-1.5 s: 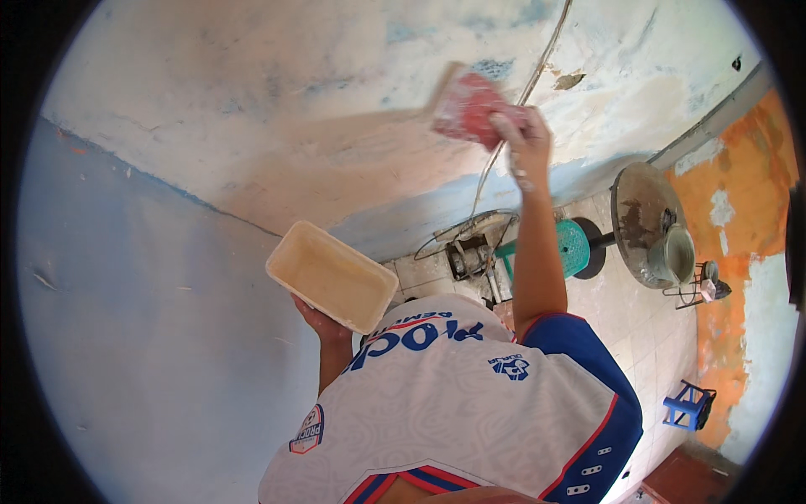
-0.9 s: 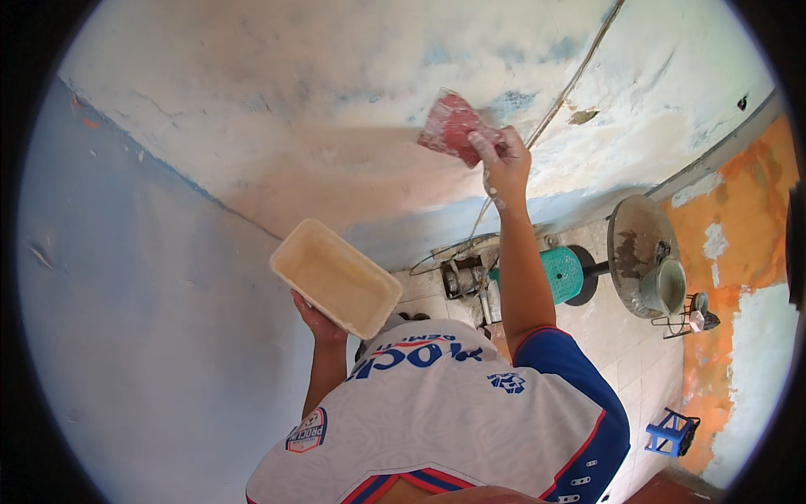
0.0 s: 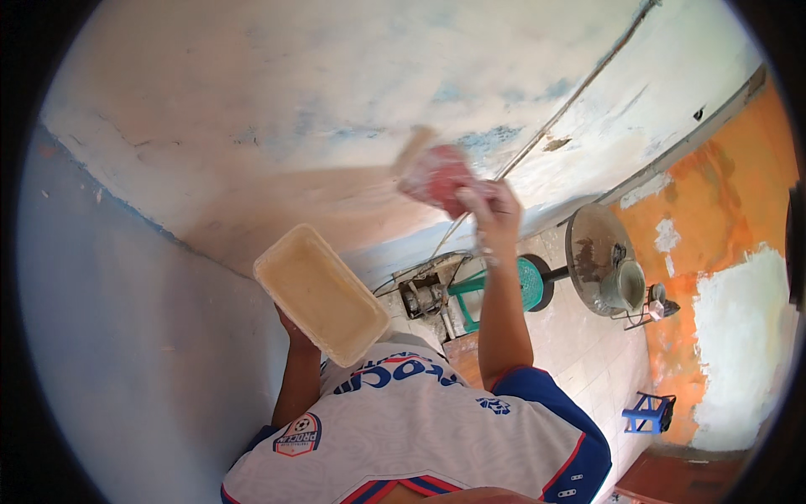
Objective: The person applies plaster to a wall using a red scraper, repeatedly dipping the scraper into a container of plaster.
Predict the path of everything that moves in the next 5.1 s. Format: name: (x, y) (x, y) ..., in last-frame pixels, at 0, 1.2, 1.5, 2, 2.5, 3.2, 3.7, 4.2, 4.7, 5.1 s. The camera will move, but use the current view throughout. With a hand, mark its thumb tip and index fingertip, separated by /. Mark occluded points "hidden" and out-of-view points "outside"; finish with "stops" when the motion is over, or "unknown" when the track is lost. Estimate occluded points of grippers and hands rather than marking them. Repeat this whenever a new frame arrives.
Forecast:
cream rectangular plastic plaster tub: hidden (395, 264) (425, 254) (448, 250) (459, 252) (463, 251) (459, 255) (458, 254) (444, 247) (425, 273)
red plastic scraper: (441, 180) (522, 197) (542, 208) (533, 201) (510, 215) (516, 217) (503, 230) (551, 207) (541, 214) (489, 263)
right hand: (466, 189)/(473, 189) (548, 186)/(552, 186) (565, 199)/(571, 191) (551, 197)/(559, 185) (521, 215)/(531, 209) (526, 227)/(533, 222) (510, 233)/(511, 225) (565, 207)/(573, 192) (561, 225)/(579, 213) (522, 281)/(519, 280)

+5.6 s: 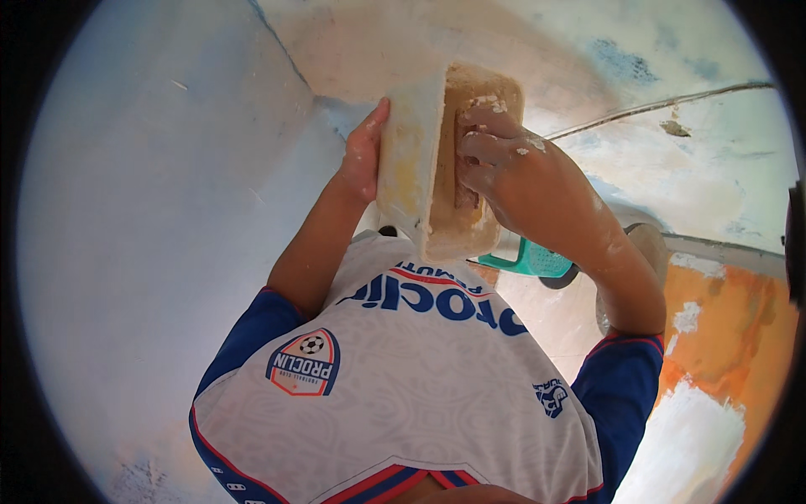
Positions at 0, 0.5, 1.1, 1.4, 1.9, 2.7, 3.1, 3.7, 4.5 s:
cream rectangular plastic plaster tub: (441, 164) (414, 151) (402, 149) (401, 153) (400, 155) (407, 134) (413, 131) (405, 133) (441, 159)
red plastic scraper: (469, 161) (432, 148) (406, 142) (399, 144) (383, 141) (450, 138) (463, 144) (457, 153) (514, 182)
left hand: (381, 99)/(429, 109) (354, 99)/(407, 109) (346, 101)/(399, 107) (341, 100)/(397, 103) (343, 105)/(393, 109) (345, 99)/(397, 101) (350, 102)/(403, 107) (347, 110)/(401, 114) (380, 132)/(429, 136)
right hand: (490, 186)/(473, 175) (454, 173)/(438, 163) (429, 153)/(414, 146) (421, 154)/(413, 148) (409, 155)/(399, 149) (493, 162)/(484, 155) (497, 175)/(494, 163) (482, 205)/(471, 184) (540, 214)/(545, 208)

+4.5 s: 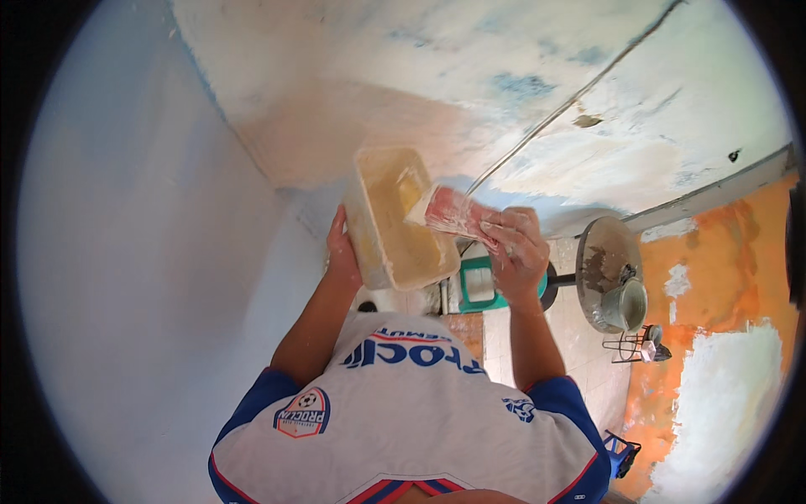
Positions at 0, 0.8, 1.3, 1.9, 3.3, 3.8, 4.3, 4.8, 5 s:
cream rectangular plastic plaster tub: (398, 218) (456, 238) (387, 256) (304, 284) (293, 260) (288, 254) (286, 250) (283, 253) (282, 256)
red plastic scraper: (458, 214) (544, 221) (500, 184) (332, 127) (402, 116) (401, 127) (368, 137) (344, 128) (424, 122)
left hand: (342, 206)/(383, 201) (409, 247)/(439, 226) (346, 291)/(368, 255) (260, 313)/(283, 277) (244, 276)/(270, 248) (242, 274)/(267, 246) (239, 267)/(265, 239) (237, 269)/(263, 242) (235, 272)/(259, 244)
right hand: (488, 233)/(489, 225) (553, 236)/(563, 219) (513, 195)/(516, 176) (345, 130)/(351, 130) (400, 125)/(407, 132) (401, 134)/(407, 137) (379, 139)/(388, 142) (364, 133)/(374, 137) (421, 129)/(425, 130)

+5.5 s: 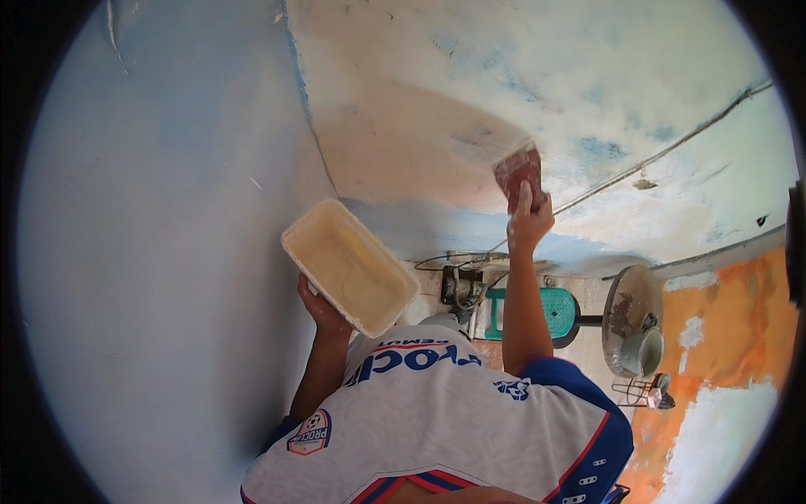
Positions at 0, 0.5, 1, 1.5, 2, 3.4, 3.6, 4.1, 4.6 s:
cream rectangular plastic plaster tub: (349, 267) (354, 266) (350, 273) (349, 281) (391, 283) (456, 294) (454, 297) (420, 304) (364, 286)
red plastic scraper: (520, 176) (537, 174) (565, 175) (576, 166) (575, 160) (591, 163) (586, 183) (487, 201) (475, 122)
left hand: (302, 275)/(328, 250) (305, 267)/(328, 245) (308, 273)/(333, 252) (316, 284)/(338, 260) (360, 295)/(378, 270) (429, 310)/(440, 282) (423, 314)/(436, 287) (386, 329)/(402, 298) (324, 299)/(340, 274)
right hand: (511, 181)/(512, 181) (522, 175)/(521, 176) (562, 177)/(556, 179) (580, 171)/(578, 169) (580, 166)/(579, 162) (597, 171)/(597, 169) (591, 192)/(589, 189) (495, 208)/(496, 203) (483, 132)/(490, 125)

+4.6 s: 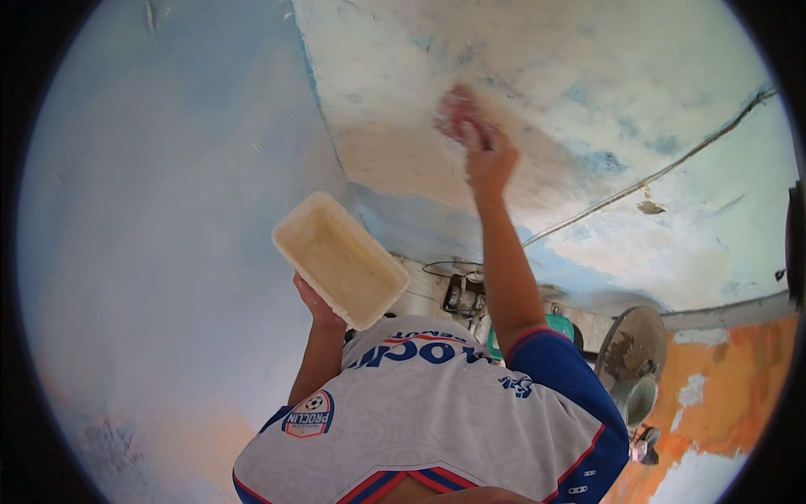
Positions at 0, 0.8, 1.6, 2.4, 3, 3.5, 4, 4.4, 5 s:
cream rectangular plastic plaster tub: (340, 261) (336, 243) (329, 246) (325, 245) (322, 251) (334, 244) (335, 246) (339, 252) (369, 249)
red plastic scraper: (463, 118) (598, 189) (440, 152) (481, 160) (517, 188) (519, 171) (494, 162) (479, 174) (541, 182)
left hand: (301, 265)/(320, 246) (297, 240)/(324, 222) (293, 247)/(319, 230) (286, 242)/(312, 227) (280, 248)/(307, 231) (292, 239)/(319, 225) (296, 242)/(324, 230) (303, 246)/(331, 235) (338, 251)/(362, 235)
right hand: (469, 128)/(479, 123) (591, 189)/(596, 188) (458, 161)/(467, 158) (487, 165)/(494, 165) (521, 194)/(523, 194) (525, 180)/(527, 178) (506, 171)/(509, 167) (496, 184)/(498, 184) (553, 193)/(556, 191)

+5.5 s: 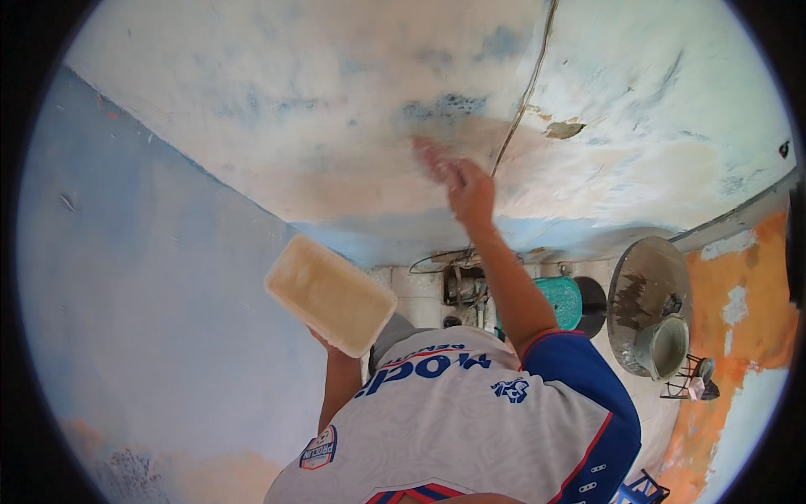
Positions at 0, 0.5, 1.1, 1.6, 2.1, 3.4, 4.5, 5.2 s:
cream rectangular plastic plaster tub: (330, 295) (378, 275) (416, 263) (411, 244) (410, 248) (412, 256) (401, 238) (376, 245)
red plastic scraper: (436, 159) (481, 212) (491, 238) (490, 211) (459, 243) (479, 175) (514, 155) (494, 209)
left hand: (304, 306)/(321, 282) (325, 280)/(347, 256) (349, 251)/(380, 227) (359, 240)/(392, 226) (370, 236)/(404, 225) (346, 232)/(376, 224) (330, 251)/(358, 227) (303, 276)/(324, 243)
right hand: (453, 168)/(460, 167) (495, 203)/(489, 201) (497, 220)/(494, 219) (516, 226)/(511, 217) (492, 258)/(478, 257) (501, 161)/(473, 139) (551, 201)/(518, 181) (512, 238)/(505, 240)

